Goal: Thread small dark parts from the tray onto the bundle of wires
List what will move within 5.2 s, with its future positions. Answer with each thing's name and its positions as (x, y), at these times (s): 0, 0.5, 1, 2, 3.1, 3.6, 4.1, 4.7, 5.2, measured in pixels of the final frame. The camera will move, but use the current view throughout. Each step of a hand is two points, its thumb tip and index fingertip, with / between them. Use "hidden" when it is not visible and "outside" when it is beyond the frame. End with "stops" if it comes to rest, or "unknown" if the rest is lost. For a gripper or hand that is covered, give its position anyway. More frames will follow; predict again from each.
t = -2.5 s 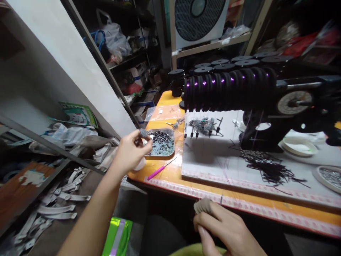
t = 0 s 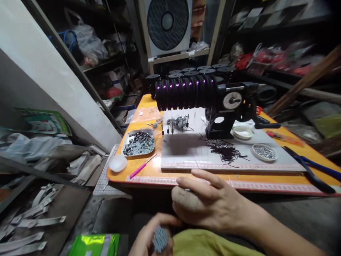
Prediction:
bundle of wires with grey beads: hidden hidden (147, 212) (151, 221) (150, 221) (151, 211) (166, 219) (146, 213) (155, 213)
right hand: (181, 207)/(174, 212) (190, 158)/(172, 149) (177, 221)/(176, 230) (176, 210)/(171, 209) (177, 221)/(175, 230) (184, 209)/(186, 216) (172, 211)/(167, 217) (181, 208)/(175, 209) (178, 212)/(172, 213)

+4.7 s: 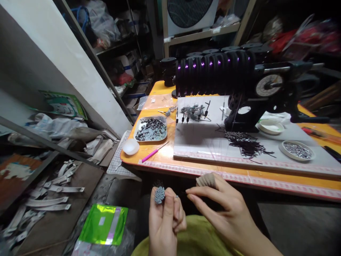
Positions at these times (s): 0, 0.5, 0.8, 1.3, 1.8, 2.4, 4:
bundle of wires with grey beads: (159, 195) (167, 196) (170, 196) (141, 200) (146, 193) (152, 198) (165, 194)
left hand: (168, 191)/(172, 208) (178, 194)/(175, 202) (179, 193)/(176, 200) (153, 192)/(159, 195) (159, 189)/(161, 189) (163, 191)/(165, 195) (176, 197)/(174, 196)
right hand: (195, 195)/(189, 195) (192, 198)/(186, 198) (187, 199)/(182, 197) (190, 201)/(186, 205) (194, 194)/(189, 195) (195, 195)/(192, 196) (191, 197)/(183, 197)

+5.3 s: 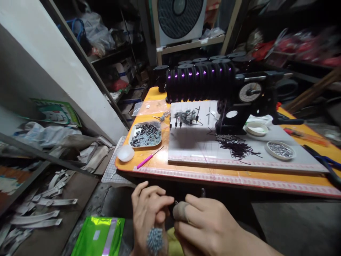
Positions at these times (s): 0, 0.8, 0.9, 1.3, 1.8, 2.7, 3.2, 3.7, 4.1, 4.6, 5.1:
bundle of wires with grey beads: (155, 240) (157, 210) (156, 210) (156, 208) (155, 207) (134, 219) (147, 208) (164, 189) (172, 195) (154, 199) (154, 202)
left hand: (170, 218)/(179, 204) (171, 199)/(184, 204) unknown
right hand: (179, 227)/(186, 241) (197, 202)/(191, 206) (201, 174)/(200, 174) (223, 115)/(211, 113) (206, 204)/(202, 201) (174, 207)/(167, 206) (181, 204)/(173, 207) (185, 187)/(181, 190) (180, 191)/(176, 194) (189, 194)/(185, 196) (191, 199)/(187, 200)

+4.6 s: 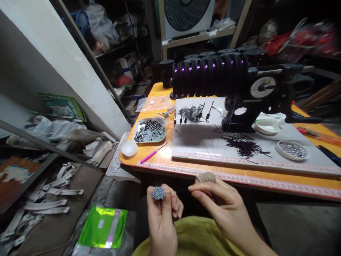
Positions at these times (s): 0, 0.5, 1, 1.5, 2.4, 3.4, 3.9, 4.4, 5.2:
bundle of wires with grey beads: (158, 193) (158, 197) (158, 197) (154, 205) (177, 197) (158, 201) (161, 203) (161, 200) (171, 203)
left hand: (166, 189)/(169, 202) (163, 193)/(167, 207) (166, 193)/(171, 206) (159, 194)/(163, 202) (181, 197)/(180, 191) (163, 195)/(167, 208) (166, 198)/(169, 211) (165, 196)/(169, 208) (175, 199)/(179, 210)
right hand: (193, 191)/(188, 192) (194, 195)/(191, 196) (192, 195)/(189, 195) (188, 205)/(186, 212) (185, 194)/(182, 199) (194, 202)/(188, 204) (194, 203)/(188, 206) (196, 208)/(188, 210) (186, 202)/(180, 202)

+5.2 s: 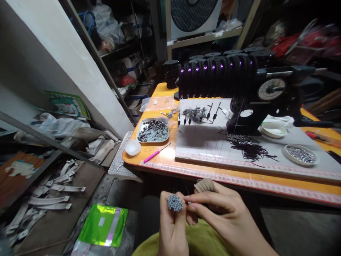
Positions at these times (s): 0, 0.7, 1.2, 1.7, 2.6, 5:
bundle of wires with grey beads: (175, 203) (120, 130) (138, 145) (159, 162) (164, 190) (173, 187)
small dark tube part: hidden hidden hidden (182, 164) (189, 191) hidden
left hand: (179, 200)/(183, 211) (129, 131)/(127, 134) (164, 128)/(161, 129) (177, 156)/(173, 164) (188, 189)/(185, 197) (180, 191)/(182, 194)

